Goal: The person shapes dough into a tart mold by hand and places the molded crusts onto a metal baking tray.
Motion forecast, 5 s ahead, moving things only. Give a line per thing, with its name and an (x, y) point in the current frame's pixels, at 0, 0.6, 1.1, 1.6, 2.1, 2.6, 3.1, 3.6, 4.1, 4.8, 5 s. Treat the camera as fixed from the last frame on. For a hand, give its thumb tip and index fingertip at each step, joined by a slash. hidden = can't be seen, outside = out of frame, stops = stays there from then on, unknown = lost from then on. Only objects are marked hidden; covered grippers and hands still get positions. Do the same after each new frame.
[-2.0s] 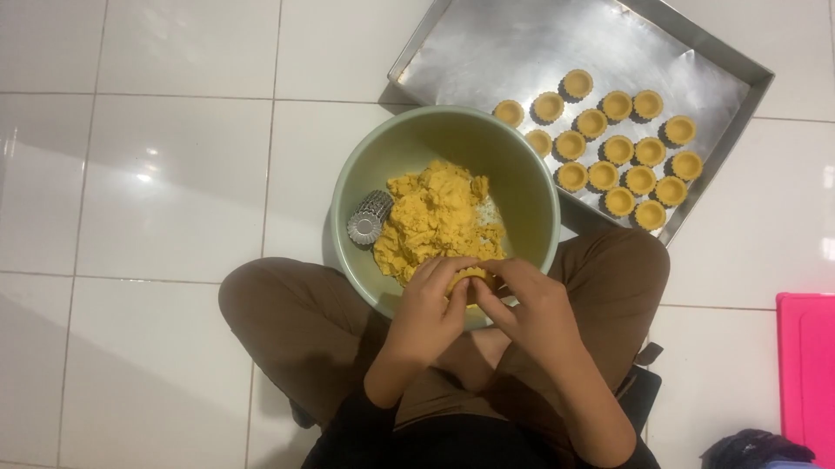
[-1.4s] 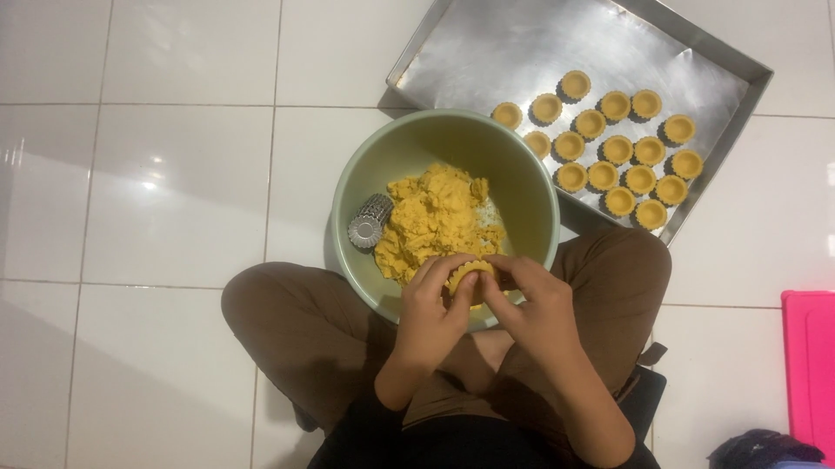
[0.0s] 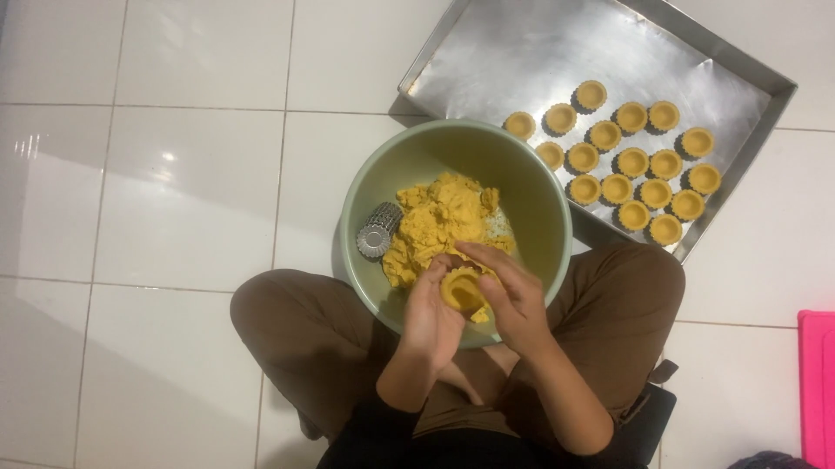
dough-lined fluted tart mold: (463, 288) (456, 293) (451, 298) (450, 293) (450, 291) (446, 291) (449, 294) (445, 297) (451, 293) (457, 292) (459, 288)
left hand: (443, 267)/(451, 270) (447, 271)/(445, 272) (446, 272)/(441, 279) (433, 270)/(433, 273) (432, 279)/(432, 275) (426, 269)/(434, 269) (425, 280)/(432, 270) (434, 281)/(436, 275) (426, 280)/(428, 277) (432, 272)/(447, 261) (422, 265)/(442, 256)
right hand: (483, 272)/(461, 248) (467, 284)/(464, 268) (454, 293)/(457, 268) (457, 293)/(465, 258) (462, 284)/(464, 261) (460, 285)/(460, 259) (458, 286)/(462, 259) (448, 295)/(450, 270) (457, 296)/(468, 264) (473, 303)/(469, 259) (478, 327)/(443, 261)

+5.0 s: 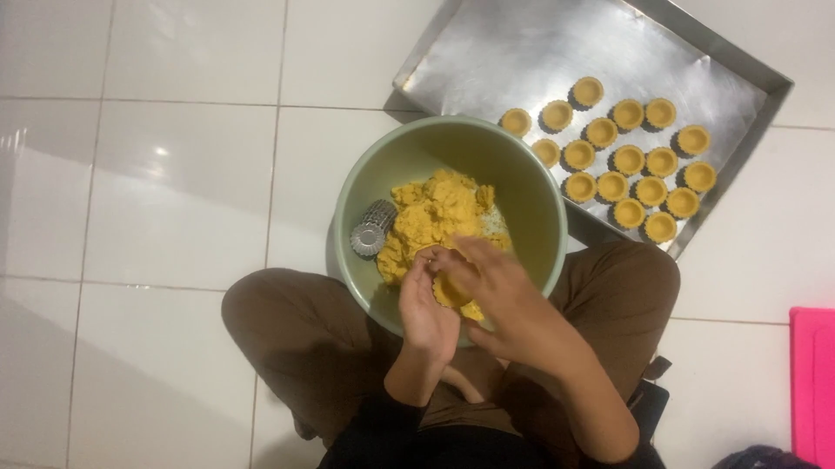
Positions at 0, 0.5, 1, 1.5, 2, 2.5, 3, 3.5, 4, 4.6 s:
dough-lined fluted tart mold: (453, 287) (660, 128) (663, 103) stops
fluted metal tart mold: (367, 240) (367, 240) (367, 239) (368, 239) (388, 243) (414, 273) (396, 272) (391, 268) (381, 263) (376, 266)
small portion of yellow dough: hidden hidden hidden hidden hidden hidden hidden (480, 300) (494, 306) (472, 274)
left hand: (416, 263)/(437, 254) (385, 228)/(368, 215) (371, 239)/(371, 225) (358, 243)/(364, 233) (378, 245)/(381, 239) (401, 271)/(401, 264) (379, 269)/(375, 265) (375, 265)/(370, 264) (370, 260)/(363, 259) (365, 262)/(360, 257)
right hand: (472, 326)/(437, 260) (622, 141)/(646, 137) (624, 130)/(665, 105) (475, 310)/(481, 270) (460, 324)/(475, 328) (475, 321)/(477, 321) (481, 318)/(476, 314) (469, 315)/(471, 311) (491, 322)/(489, 311) (475, 278)/(488, 302)

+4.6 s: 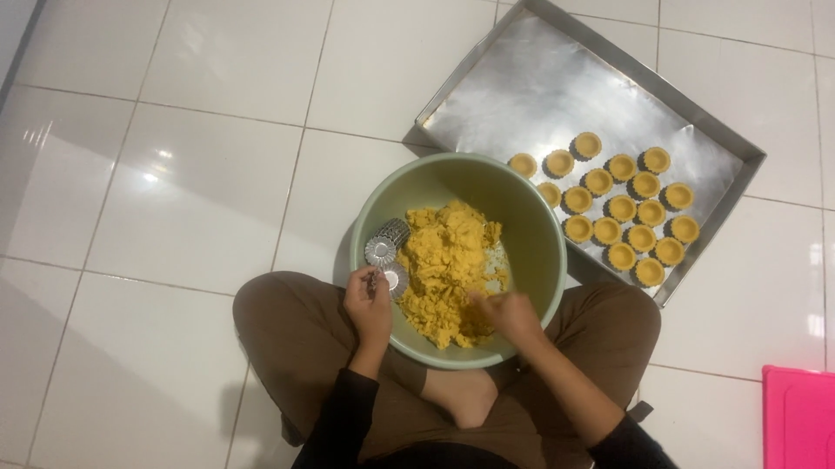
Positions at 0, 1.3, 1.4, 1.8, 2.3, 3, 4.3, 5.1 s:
fluted metal tart mold: (390, 280) hidden hidden (466, 278) (461, 284) (467, 292) (462, 299) (462, 304)
small portion of yellow dough: (478, 298) hidden hidden (472, 274) (461, 280) (469, 288) (462, 295) (463, 300)
left hand: (380, 275)/(375, 270) (442, 267)/(467, 268) (460, 272)/(465, 275) (466, 265)/(468, 261) (466, 277)/(447, 270) (470, 289)/(459, 278) (453, 296)/(455, 284) (461, 299)/(457, 290)
right hand: (481, 302)/(491, 327) (454, 307)/(448, 265) (467, 310)/(449, 257) (472, 279)/(471, 275) (467, 288)/(473, 271) (474, 297)/(474, 272) (471, 308)/(496, 258) (473, 302)/(483, 255)

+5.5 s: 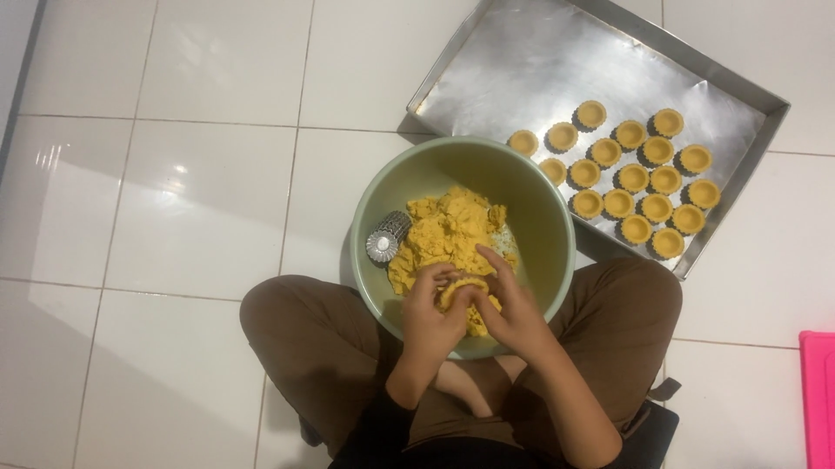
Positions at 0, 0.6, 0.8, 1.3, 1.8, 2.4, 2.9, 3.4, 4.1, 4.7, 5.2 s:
left hand: (467, 284)/(454, 268) (460, 279)/(460, 272) (464, 277)/(467, 267) (461, 283)/(471, 270) (468, 290)/(474, 273) (475, 288)/(467, 274) (472, 286)/(467, 277) (467, 277)/(468, 262) (460, 285)/(467, 274) (450, 264)/(457, 260) (455, 278)/(460, 269)
right hand: (478, 296)/(481, 246) (474, 297)/(503, 238) (476, 291)/(505, 237) (481, 296)/(502, 241) (487, 291)/(501, 238) (485, 293)/(495, 239) (485, 293)/(491, 241) (463, 301)/(462, 268) (461, 280)/(461, 259) (434, 319)/(443, 278) (429, 355)/(412, 300)

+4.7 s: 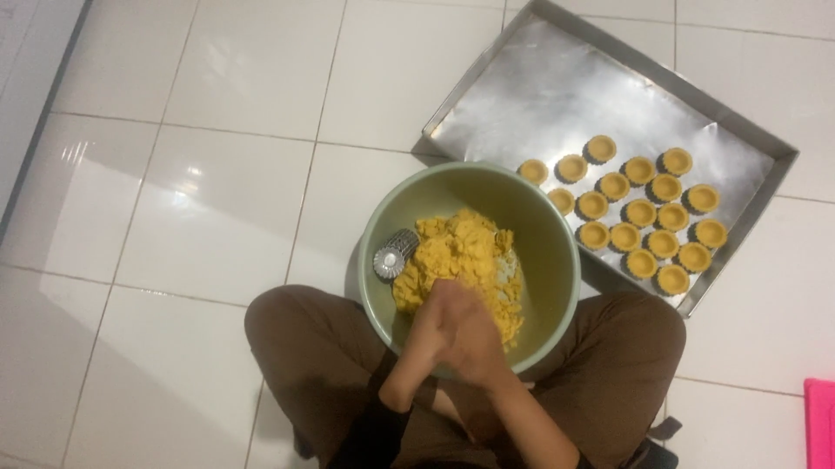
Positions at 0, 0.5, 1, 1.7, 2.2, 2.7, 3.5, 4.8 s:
left hand: (455, 285)/(462, 282) (459, 299)/(464, 291) (457, 308)/(461, 294) (455, 300)/(443, 293) (450, 312)/(453, 297) (454, 295)/(464, 288) (451, 306)/(463, 289) (449, 304)/(448, 295)
right hand: (435, 339)/(447, 298) (429, 375)/(415, 318) (441, 322)/(444, 294) (498, 308)/(488, 277) (478, 301)/(470, 290) (445, 328)/(442, 294) (467, 309)/(467, 299) (469, 309)/(468, 277)

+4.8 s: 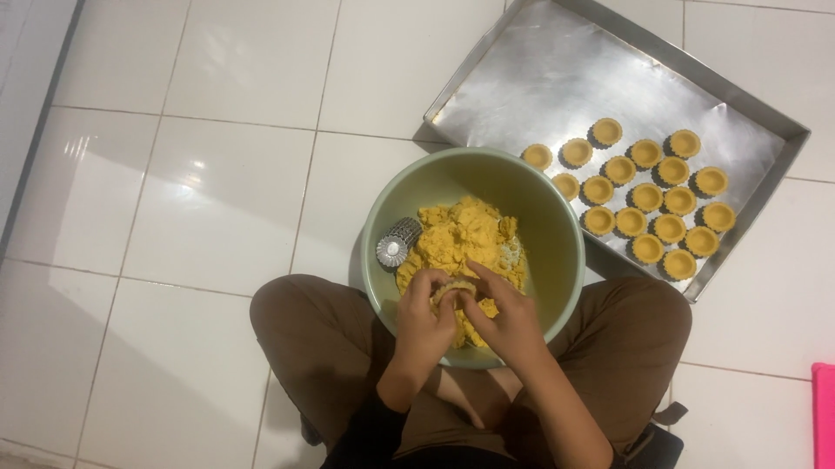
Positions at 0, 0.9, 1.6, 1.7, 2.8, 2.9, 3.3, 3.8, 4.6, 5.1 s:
left hand: (451, 290)/(449, 281) (462, 293)/(460, 283) (463, 294)/(461, 284) (462, 293)/(460, 283) (463, 295)/(459, 284) (465, 294)/(464, 281) (465, 290)/(468, 278) stops
right hand: (471, 295)/(470, 263) (473, 303)/(473, 262) (475, 305)/(475, 260) (475, 305)/(476, 258) (473, 304)/(475, 259) (475, 305)/(477, 258) (472, 304)/(478, 260) (474, 300)/(483, 245) stops

